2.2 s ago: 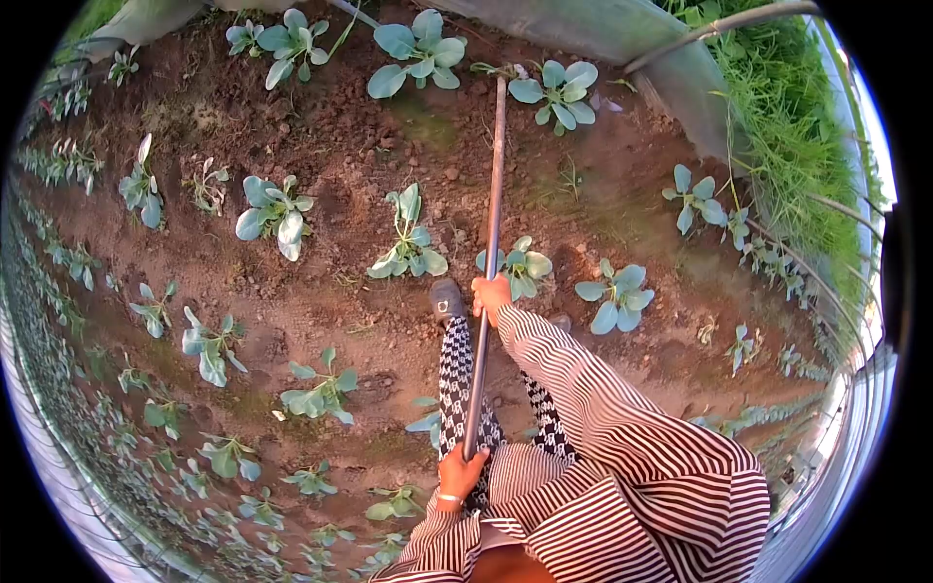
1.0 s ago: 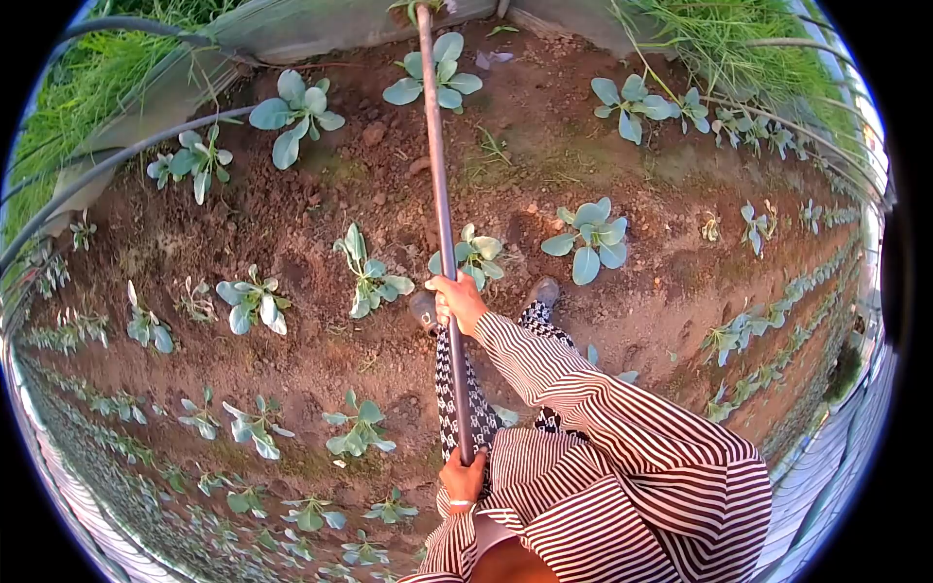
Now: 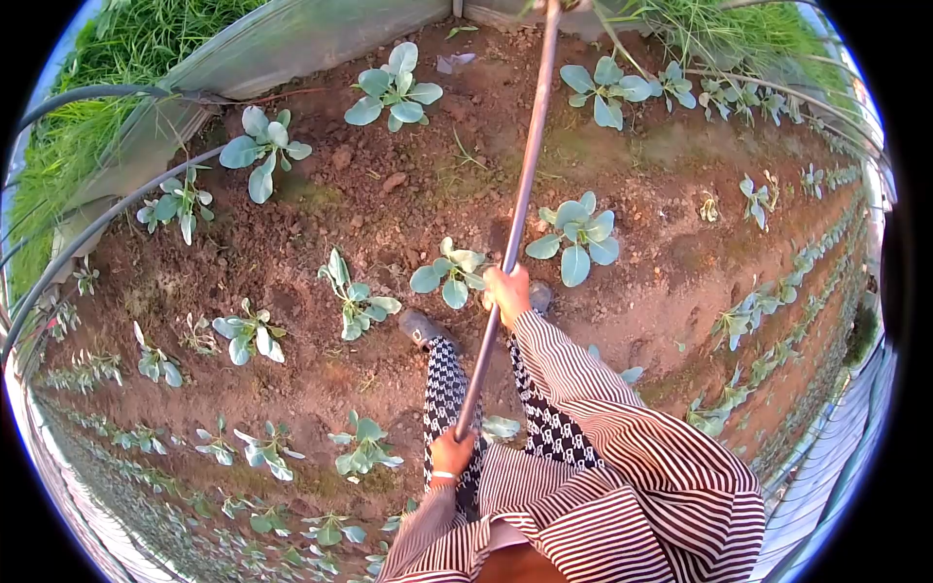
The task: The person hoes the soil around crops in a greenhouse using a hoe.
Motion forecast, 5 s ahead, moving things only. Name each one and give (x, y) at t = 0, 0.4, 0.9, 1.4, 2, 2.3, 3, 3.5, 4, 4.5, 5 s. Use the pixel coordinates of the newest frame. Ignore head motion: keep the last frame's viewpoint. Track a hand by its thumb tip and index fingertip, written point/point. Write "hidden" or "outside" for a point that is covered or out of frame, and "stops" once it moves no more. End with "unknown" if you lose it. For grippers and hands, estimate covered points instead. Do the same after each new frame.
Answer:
long-handled hoe: (520, 211) (476, 248) (476, 208) (506, 227) (554, 223) (550, 198) (556, 193) (567, 228) (596, 208) (562, 291) (730, 301)
left hand: (475, 432)/(461, 435) (483, 462)/(469, 470) (448, 406)/(433, 415) (506, 450)/(491, 462) (544, 420)/(531, 428) (520, 403)/(506, 407) (530, 394)/(516, 398) (543, 431)/(527, 438) (607, 391)/(582, 397) (474, 521)/(454, 527) (574, 405)/(561, 394)
right hand: (488, 270)/(497, 270) (461, 306)/(467, 306) (452, 248)/(458, 247) (488, 287)/(497, 287) (532, 266)/(536, 271) (530, 243)/(539, 254) (538, 234)/(542, 242) (542, 271)/(548, 278) (569, 227)/(574, 236) (517, 356)/(518, 364) (738, 314)/(731, 327)

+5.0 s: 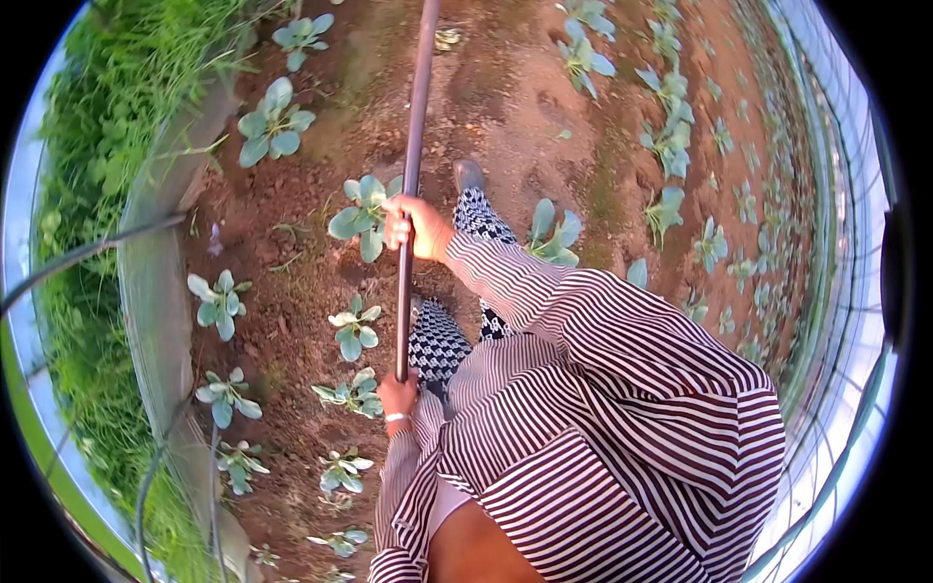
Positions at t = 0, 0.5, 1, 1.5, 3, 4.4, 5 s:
long-handled hoe: (413, 168) (508, 125) (536, 57) (537, 50) (380, 44) (359, 61) (435, 50)
left hand: (414, 369)/(402, 370) (472, 251)/(453, 244) (477, 193)/(464, 187) (518, 175)/(503, 182) (588, 89)/(588, 98) (515, 81)/(515, 90) (613, 127)/(611, 132)
right hand: (388, 203)/(402, 213) (484, 140)/(489, 147) (507, 69)/(515, 76) (516, 65)/(522, 71) (397, 61)/(406, 60) (377, 74)/(382, 72) (459, 61)/(469, 53)

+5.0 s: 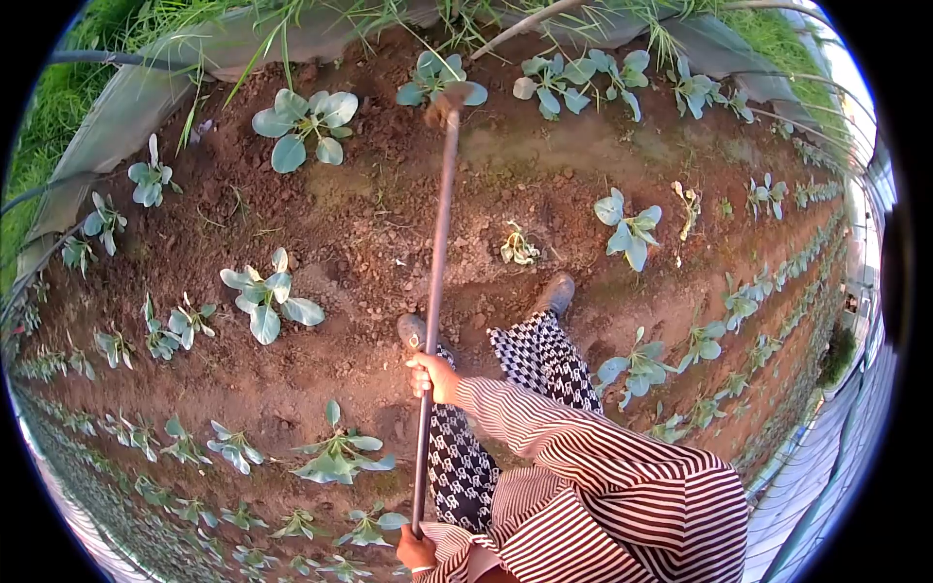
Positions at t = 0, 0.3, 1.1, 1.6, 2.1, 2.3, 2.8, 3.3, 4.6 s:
long-handled hoe: (436, 299) (517, 217) (506, 183) (516, 181) (518, 209) (555, 194) (616, 178) (624, 155) (691, 170)
left hand: (422, 529)/(415, 529) (464, 452)/(456, 450) (475, 393)/(464, 395) (474, 406)/(466, 406) (499, 445)/(487, 448) (533, 426)/(523, 428) (614, 350)/(602, 351) (613, 327)/(602, 326) (632, 376)/(622, 376)
right hand: (409, 358)/(427, 364) (490, 251)/(505, 259) (485, 198)/(487, 204) (491, 204)/(496, 211) (495, 240)/(499, 247) (539, 221)/(548, 226) (593, 185)/(598, 191) (609, 164)/(612, 169) (682, 178)/(682, 185)

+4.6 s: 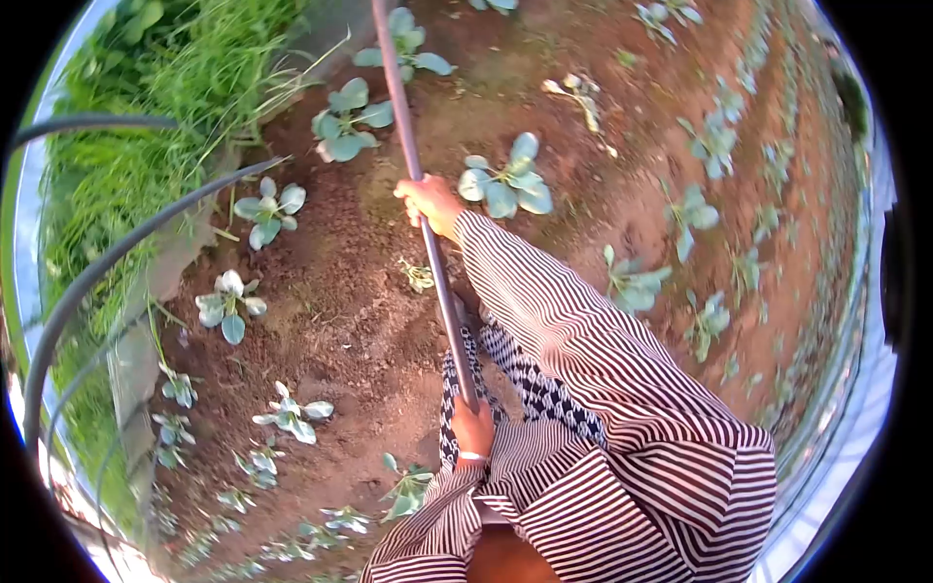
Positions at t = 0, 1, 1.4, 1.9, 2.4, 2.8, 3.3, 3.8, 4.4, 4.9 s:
long-handled hoe: (413, 163) (653, 37) (678, 9) outside outside outside outside (604, 35) (598, 49) (569, 33)
left hand: (483, 398)/(471, 402) (651, 106)/(660, 116) (675, 34)/(687, 44) outside outside outside (737, 34)/(727, 34) (741, 139)/(735, 142) (732, 138)/(728, 150) (690, 114)/(690, 129)
right hand: (399, 191)/(410, 194) (721, 272)/(718, 275) (752, 209)/(750, 214) (758, 131)/(758, 136) unknown

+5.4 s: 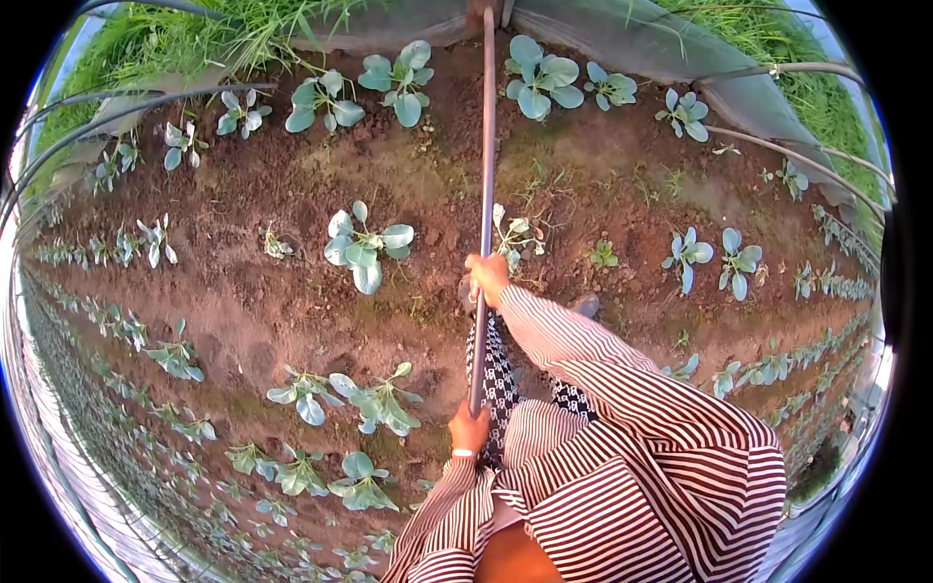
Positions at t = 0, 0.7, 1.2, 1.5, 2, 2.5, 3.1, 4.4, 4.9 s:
long-handled hoe: (487, 204) (480, 225) (476, 242) (497, 211) (619, 214) (628, 216) (601, 198) (583, 228) (571, 239)
left hand: (489, 406)/(476, 411) (483, 415)/(470, 417) (492, 432)/(479, 435) (481, 426)/(467, 432) (564, 353)/(554, 359) (611, 361)/(597, 357) (561, 376)/(551, 369) (550, 410)/(543, 401) (544, 414)/(533, 407)
right hand: (468, 261)/(474, 270) (461, 272)/(466, 278) (456, 289)/(462, 295) (473, 273)/(477, 281) (619, 293)/(611, 308) (606, 258)/(595, 268) (576, 248)/(578, 260) (555, 282)/(563, 289) (541, 292)/(543, 299)

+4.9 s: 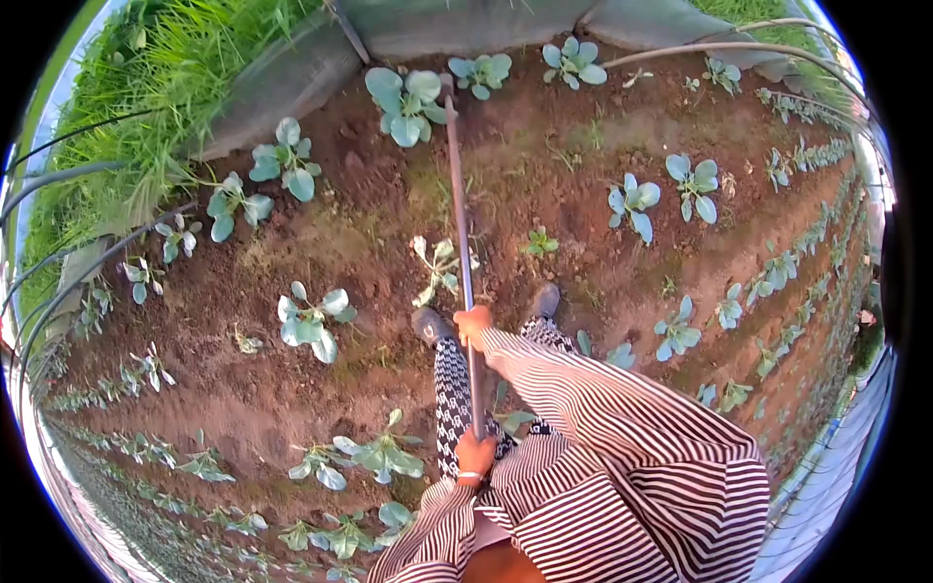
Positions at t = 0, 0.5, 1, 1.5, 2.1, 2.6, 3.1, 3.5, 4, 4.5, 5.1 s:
long-handled hoe: (464, 255) (488, 213) (554, 193) (562, 192) (540, 226) (549, 176) (534, 236) (554, 175) (533, 230) (500, 268) (627, 248)
left hand: (492, 436)/(483, 431) (497, 429)/(489, 426) (559, 365)/(555, 363) (550, 386)/(542, 382) (536, 413)/(526, 408) (533, 340)/(527, 338) (521, 413)/(513, 410) (537, 359)/(528, 355) (495, 416)/(484, 405) (380, 435)/(370, 427) (525, 377)/(511, 344)
right hand: (455, 317)/(460, 322) (476, 297)/(484, 303) (540, 243)/(543, 251) (544, 260)/(550, 266) (520, 295)/(523, 302) (530, 222)/(533, 230) (513, 291)/(517, 301) (531, 221)/(534, 232) (488, 282)/(492, 288) (443, 343)/(445, 354) (650, 424)/(649, 425)

